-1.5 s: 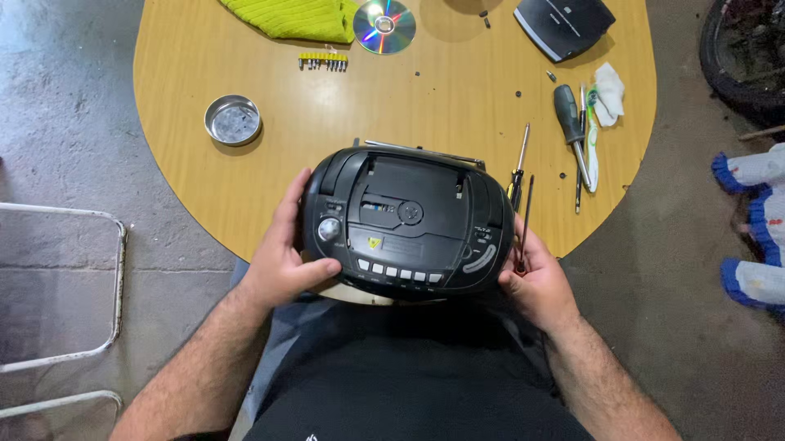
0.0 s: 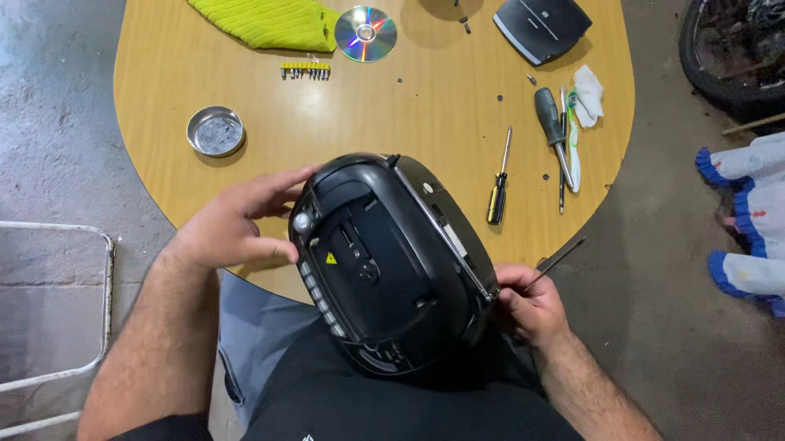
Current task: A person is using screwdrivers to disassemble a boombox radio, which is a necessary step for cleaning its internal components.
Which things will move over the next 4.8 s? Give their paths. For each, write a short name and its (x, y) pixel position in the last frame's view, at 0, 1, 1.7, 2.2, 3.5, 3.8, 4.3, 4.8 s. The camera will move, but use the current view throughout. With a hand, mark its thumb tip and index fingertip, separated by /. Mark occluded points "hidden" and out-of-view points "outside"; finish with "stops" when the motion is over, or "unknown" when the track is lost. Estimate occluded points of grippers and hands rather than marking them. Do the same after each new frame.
black boombox radio: (392, 263) (384, 265) (362, 255) (351, 251) (353, 232) (371, 232) (391, 233) (388, 233)
red-handled screwdriver: (535, 279) (497, 316) (480, 280) (478, 255) (566, 216) (684, 236) (616, 320) (463, 291)
left hand: (302, 262)/(312, 164) (333, 206)/(360, 172) (299, 239)/(336, 165) (285, 241)/(324, 169) (266, 305)/(315, 221) (335, 277)/(322, 199) (367, 281)/(344, 208) (368, 282)/(344, 207)
right hand: (494, 293)/(483, 279) (434, 353)/(445, 341) (428, 312)/(425, 293) (433, 280)/(430, 250) (552, 230)/(557, 190) (710, 249)/(734, 236) (710, 384)/(680, 306) (458, 298)/(483, 274)

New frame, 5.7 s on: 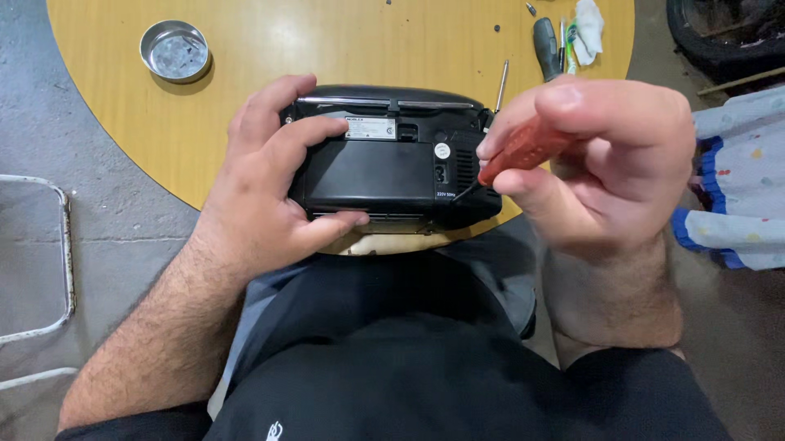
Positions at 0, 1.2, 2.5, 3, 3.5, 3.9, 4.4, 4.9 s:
black boombox radio: (390, 162) (393, 163) (404, 105) (407, 108) (399, 104) (398, 103) (394, 105) (397, 109)
red-handled screwdriver: (509, 159) (510, 187) (532, 74) (535, 78) (552, 83) (551, 72) (543, 79) (549, 84)
left hand: (366, 213)/(342, 124) (352, 229)/(341, 127) (361, 175)/(353, 67) (389, 176)/(366, 65) (509, 127)/(537, 114) (497, 123)/(502, 121) (510, 130)/(504, 125) (507, 121)/(529, 124)
right hand: (499, 181)/(547, 98) (577, 178)/(549, 164) (557, 77)/(566, 23) (587, 59)/(564, 2) (603, 82)/(575, 21) (647, 77)/(568, 14) (624, 40)/(577, 25) (618, 67)/(574, 24)

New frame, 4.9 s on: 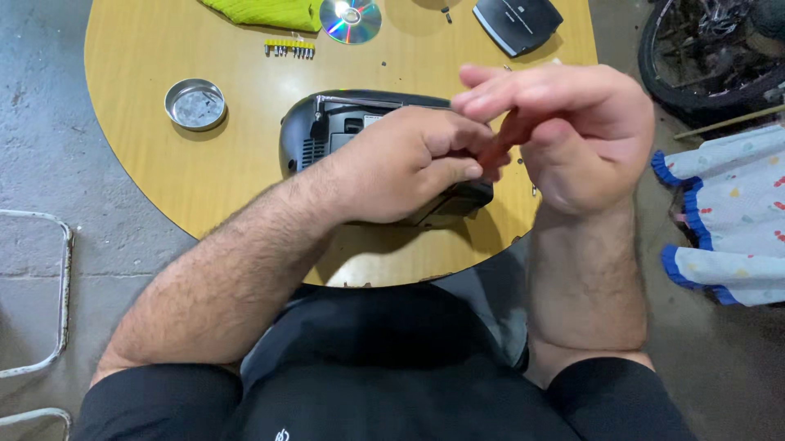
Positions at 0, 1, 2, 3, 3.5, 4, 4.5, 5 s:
red-handled screwdriver: (503, 141) (499, 133) (503, 124) (497, 122) (510, 130) (532, 151) (548, 196) (501, 220)
small dark screw: hidden hidden hidden hidden hidden hidden (431, 221) (415, 246)
left hand: (479, 167)/(497, 169) (489, 175)/(488, 157) (495, 169)/(489, 151) (496, 165)/(491, 131) (486, 173)/(468, 164) (488, 178)/(493, 127) (414, 275)/(407, 219) (413, 259)/(417, 259)
right hand: (552, 130)/(518, 98) (532, 119)/(509, 78) (497, 139)/(506, 73) (492, 137)/(517, 63) (502, 148)/(546, 74) (532, 166)/(587, 92) (563, 220)/(638, 143) (517, 246)/(568, 181)

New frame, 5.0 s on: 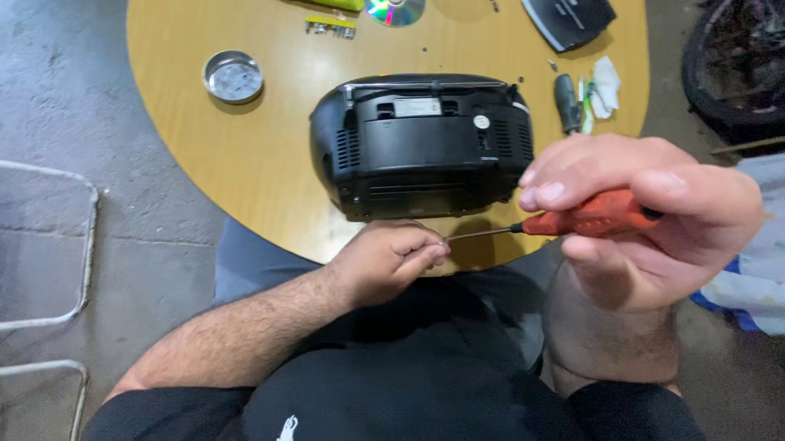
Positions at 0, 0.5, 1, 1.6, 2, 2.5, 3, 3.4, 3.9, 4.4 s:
black boombox radio: (421, 145) (421, 145) (421, 145) (421, 145) (421, 145) (412, 144) (409, 142) (407, 144) (409, 145) (389, 149)
red-handled screwdriver: (564, 222) (554, 252) (559, 248) (559, 250) (579, 236) (386, 177) (355, 172) (359, 121) (352, 109) (328, 118)
left hand: (442, 253)/(445, 253) (260, 176)/(253, 181) (263, 118)/(261, 125) (209, 84)/(206, 79) (327, 206)/(309, 161) (353, 201)/(321, 163) (352, 201)/(321, 163) (350, 202)/(320, 163) (346, 197)/(319, 163) (351, 186)/(356, 137)
right hand: (575, 250)/(655, 186) (570, 271)/(608, 221) (569, 262)/(602, 216) (573, 265)/(604, 217) (604, 258)/(687, 218) (382, 201)/(413, 142) (343, 197)/(356, 140) (335, 143)/(372, 62) (322, 134)/(360, 49) (333, 106)/(332, 53)

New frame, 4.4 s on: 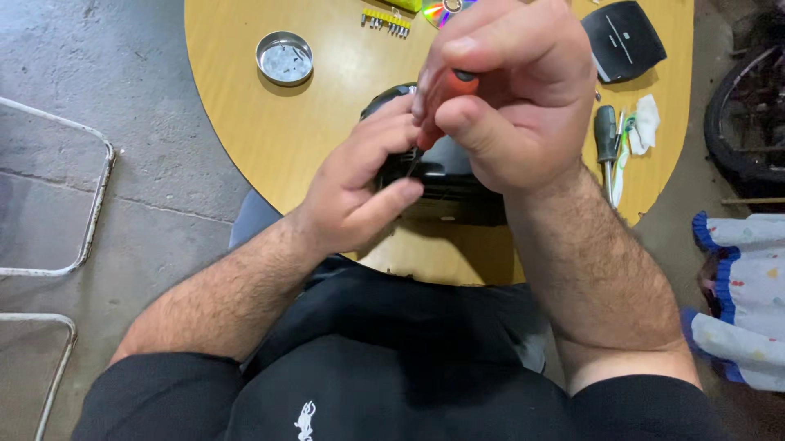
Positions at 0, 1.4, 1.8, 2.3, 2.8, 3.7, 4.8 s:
red-handled screwdriver: (439, 116) (439, 127) (434, 127) (428, 120) (434, 110) (441, 104) (456, 90)
left hand: (415, 185)/(428, 137) (420, 158)/(419, 181) (437, 173)/(418, 168) (436, 177)/(416, 165) (437, 174)/(411, 169) (432, 170)/(414, 165) (426, 157)/(422, 170)
right hand: (447, 106)/(461, 53) (489, 94)/(465, 74) (447, 116)/(457, 78) (466, 102)/(435, 48) (462, 125)/(441, 45) (449, 133)/(431, 35) (432, 116)/(428, 20)

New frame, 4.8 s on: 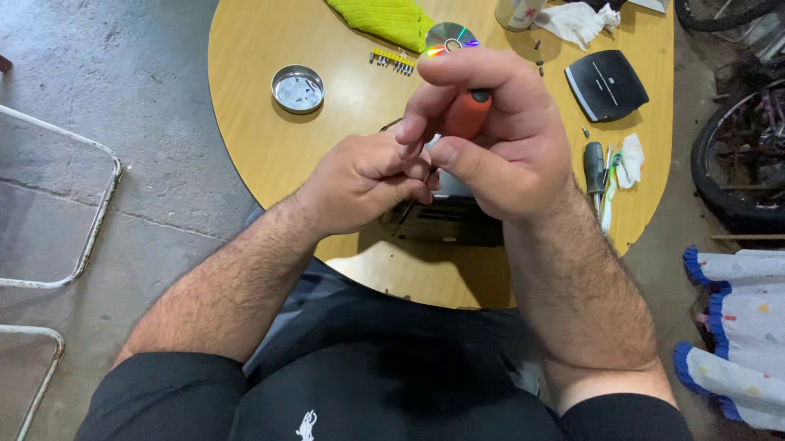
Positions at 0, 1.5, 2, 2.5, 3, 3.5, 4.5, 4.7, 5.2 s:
red-handled screwdriver: (456, 127) (454, 124) (450, 127) (468, 134) (443, 152) (456, 158) (448, 155) (457, 156) (456, 143)
left hand: (428, 184)/(424, 195) (429, 184)/(411, 172) (435, 184)/(412, 179) (389, 182)/(402, 154) (393, 225)/(384, 182) (391, 227)/(379, 183) (417, 194)/(432, 191) (434, 190)/(426, 195) (431, 189)/(426, 195)
right hand: (435, 148)/(435, 70) (427, 138)/(427, 60) (427, 143)/(437, 58) (446, 150)/(453, 62) (419, 162)/(427, 84) (437, 171)/(449, 92) (457, 170)/(468, 68) (453, 172)/(467, 69) (433, 160)/(456, 85)

